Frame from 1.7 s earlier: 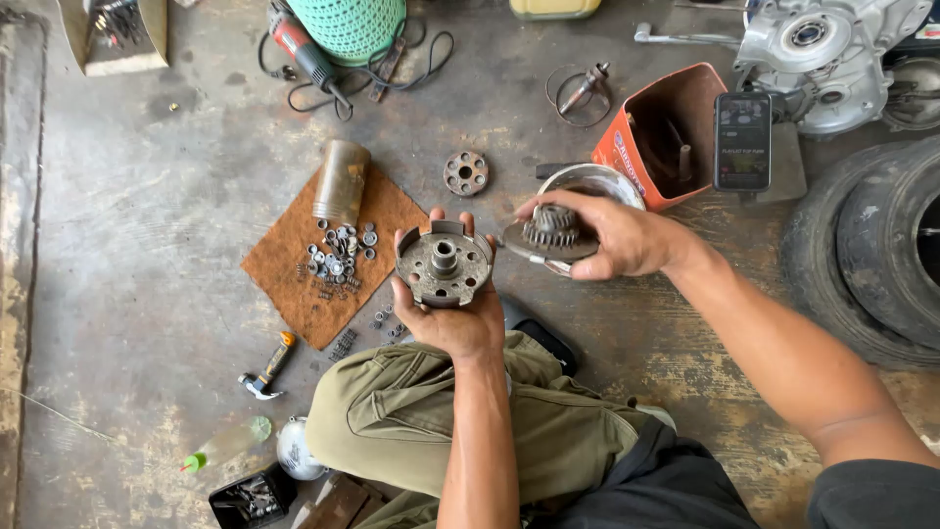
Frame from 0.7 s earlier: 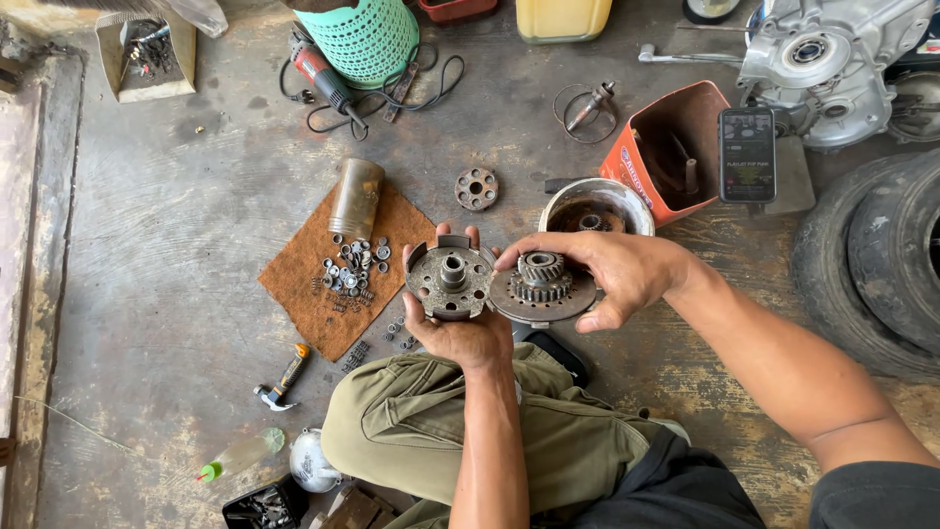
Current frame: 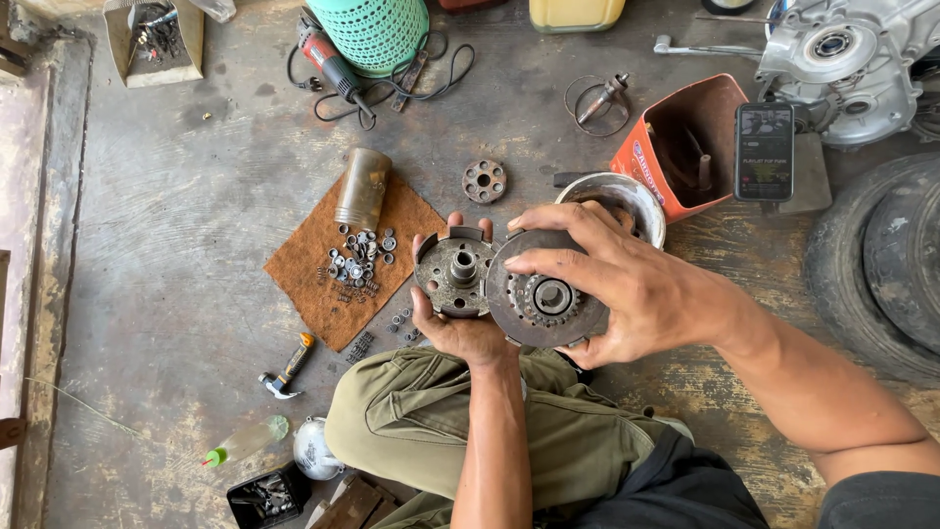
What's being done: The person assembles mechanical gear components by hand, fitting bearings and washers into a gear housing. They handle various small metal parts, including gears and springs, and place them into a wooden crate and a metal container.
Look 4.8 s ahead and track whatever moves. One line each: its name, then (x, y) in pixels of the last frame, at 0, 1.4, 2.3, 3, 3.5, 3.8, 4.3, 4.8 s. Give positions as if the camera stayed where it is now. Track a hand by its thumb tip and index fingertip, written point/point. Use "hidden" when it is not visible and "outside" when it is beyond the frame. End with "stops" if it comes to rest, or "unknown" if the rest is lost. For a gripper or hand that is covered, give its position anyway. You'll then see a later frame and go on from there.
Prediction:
round perforated metal clutch housing: (458, 273) (454, 263) (433, 264) (440, 259) (467, 253) (477, 249) stops
metal disc with stacked gears: (548, 291) (636, 178) (572, 246) (570, 247) (563, 246) (560, 246) (562, 246) (574, 241)
left hand: (417, 290)/(420, 236) (403, 281)/(420, 218) (380, 280)/(388, 227) (387, 272)/(399, 225) (414, 256)/(431, 208) (423, 252)/(445, 202) (426, 254)/(448, 204) (429, 258)/(452, 207)
right hand: (577, 346)/(518, 267) (613, 233)/(631, 146) (558, 280)/(567, 225) (562, 263)/(569, 227) (554, 259)/(563, 231) (550, 259)/(561, 232) (554, 252)/(570, 229) (568, 241)/(581, 224)

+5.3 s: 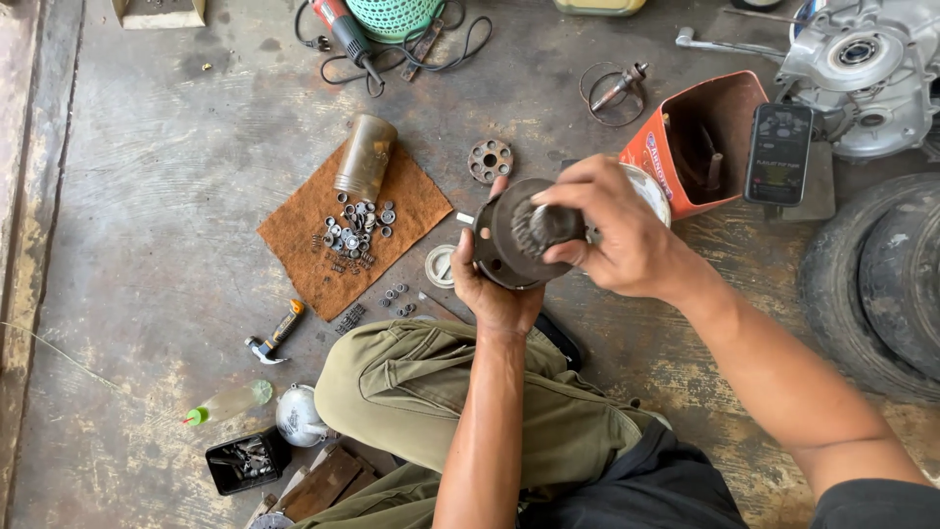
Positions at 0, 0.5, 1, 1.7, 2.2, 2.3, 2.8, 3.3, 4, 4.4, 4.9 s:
round perforated metal clutch housing: (507, 250) (510, 247) (358, 292) (228, 415) (231, 416) (236, 413) (267, 392) (293, 366) (296, 350) (282, 350) (219, 369)
metal disc with stacked gears: (538, 228) (511, 241) (325, 278) (235, 386) (242, 386) (244, 384) (241, 393) (239, 388) (268, 362) (263, 354) (184, 388)
left hand: (462, 238)/(491, 185) (450, 239)/(490, 186) (282, 322)/(277, 248) (206, 503)/(183, 383) (199, 508)/(188, 382) (204, 505)/(192, 381) (200, 486)/(196, 376) (223, 439)/(213, 341) (217, 395)/(237, 299) (203, 391)/(225, 292) (127, 417)/(153, 320)
right hand: (543, 261)/(534, 193) (515, 267)/(503, 212) (354, 274)/(294, 209) (239, 376)/(175, 340) (251, 374)/(191, 344) (251, 373)/(193, 342) (275, 391)/(191, 353) (273, 400)/(239, 386) (308, 361)/(276, 359) (305, 348)/(278, 347) (238, 380)/(178, 369)

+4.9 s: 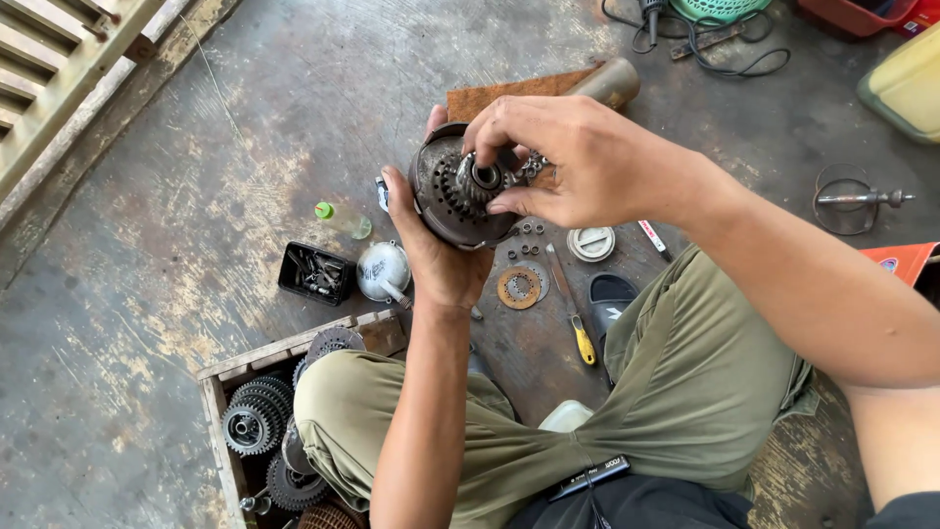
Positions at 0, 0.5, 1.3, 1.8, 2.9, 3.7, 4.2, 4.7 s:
round perforated metal clutch housing: (466, 188) (476, 211) (479, 226) (459, 197) (471, 207) (485, 227) (476, 233) (490, 220)
metal disc with stacked gears: (473, 182) (476, 190) (476, 201) (463, 183) (495, 157) (531, 144) (500, 203) (491, 218)
left hand: (385, 172)/(443, 108) (389, 197)/(438, 142) (409, 228)/(428, 169) (394, 179)/(426, 117) (403, 186)/(450, 130) (409, 203)/(482, 136) (412, 197)/(483, 140) (420, 193)/(488, 138)
right hand: (506, 208)/(495, 161) (505, 199)/(488, 172) (496, 212)/(487, 163) (498, 205)/(453, 158) (528, 160)/(492, 118) (568, 134)/(520, 114) (531, 215)/(496, 161) (518, 241)/(478, 197)

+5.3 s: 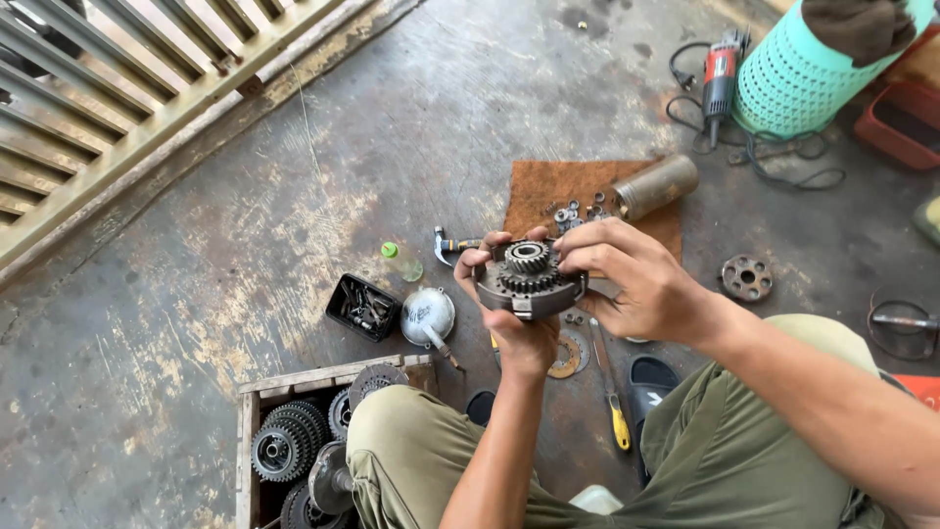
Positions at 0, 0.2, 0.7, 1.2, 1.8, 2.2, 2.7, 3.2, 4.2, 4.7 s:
round perforated metal clutch housing: (530, 288) (545, 286) (551, 304) stops
metal disc with stacked gears: (527, 269) (542, 264) (546, 281) (543, 284) (542, 277) stops
left hand: (492, 333)/(483, 263) (561, 337)/(509, 265) (557, 298)/(522, 296) (555, 298)/(526, 299) (554, 295)/(529, 296) (555, 292)/(531, 291) (555, 294)/(531, 294) stops
right hand: (558, 295)/(565, 270) (567, 283)/(581, 272) (589, 291)/(593, 293) (583, 287)/(591, 295) (574, 276)/(589, 281) (572, 276)/(589, 279) (571, 275)/(588, 278) (567, 300)/(573, 278) (577, 291)/(568, 278) (577, 293)/(573, 278)

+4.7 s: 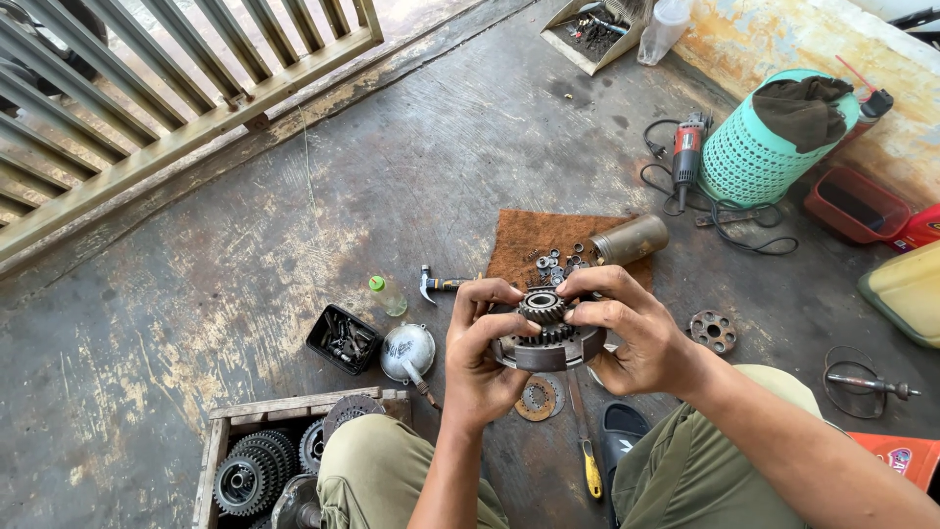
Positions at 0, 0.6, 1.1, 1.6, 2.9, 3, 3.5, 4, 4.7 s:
round perforated metal clutch housing: (548, 336) (550, 343) (552, 345) (555, 343) (544, 341) (544, 342) (547, 316) (538, 316) (540, 329)
metal disc with stacked gears: (543, 314) (548, 321) (549, 323) (551, 323) (547, 344) (545, 344) (543, 312) (544, 315) (541, 325)
left hand: (553, 336)/(536, 332) (558, 338)/(528, 315) (553, 337)/(531, 320) (563, 342)/(525, 311) (526, 374)/(514, 274) (523, 370)/(512, 275) (486, 296)/(525, 265) (500, 291)/(528, 267) (492, 305)/(528, 275)
right hand: (572, 332)/(568, 318) (561, 321)/(567, 301) (572, 316)/(569, 306) (576, 315)/(571, 307) (571, 353)/(564, 367) (570, 352)/(561, 365) (578, 334)/(548, 289) (546, 331)/(578, 311) (561, 323)/(559, 293)

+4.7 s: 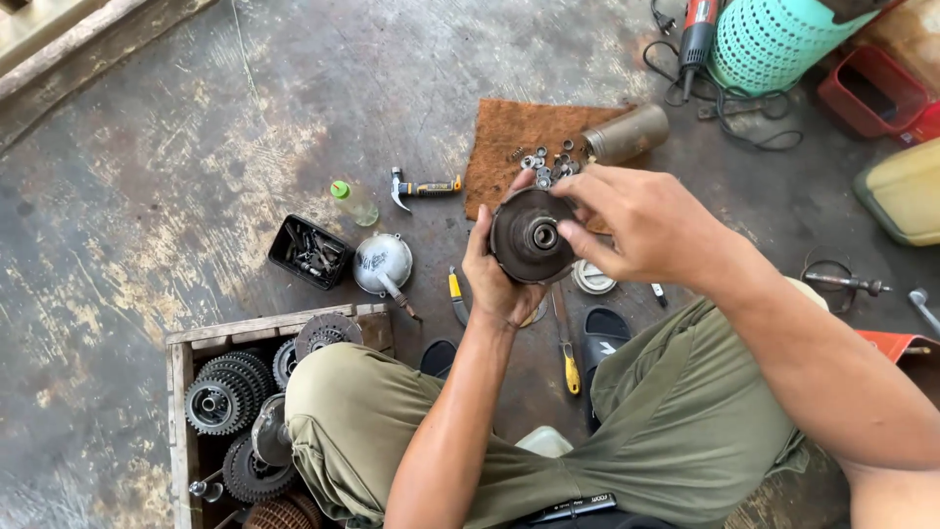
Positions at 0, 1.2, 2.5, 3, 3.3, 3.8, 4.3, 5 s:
round perforated metal clutch housing: (535, 237) (540, 243) (542, 254) stops
left hand: (480, 209)/(522, 174) (473, 223)/(534, 201) (480, 234)/(521, 210) (481, 239)/(519, 206) (483, 241)/(517, 208) stops
right hand: (563, 233)/(561, 197) (564, 222)/(533, 205) (567, 236)/(533, 216) stops

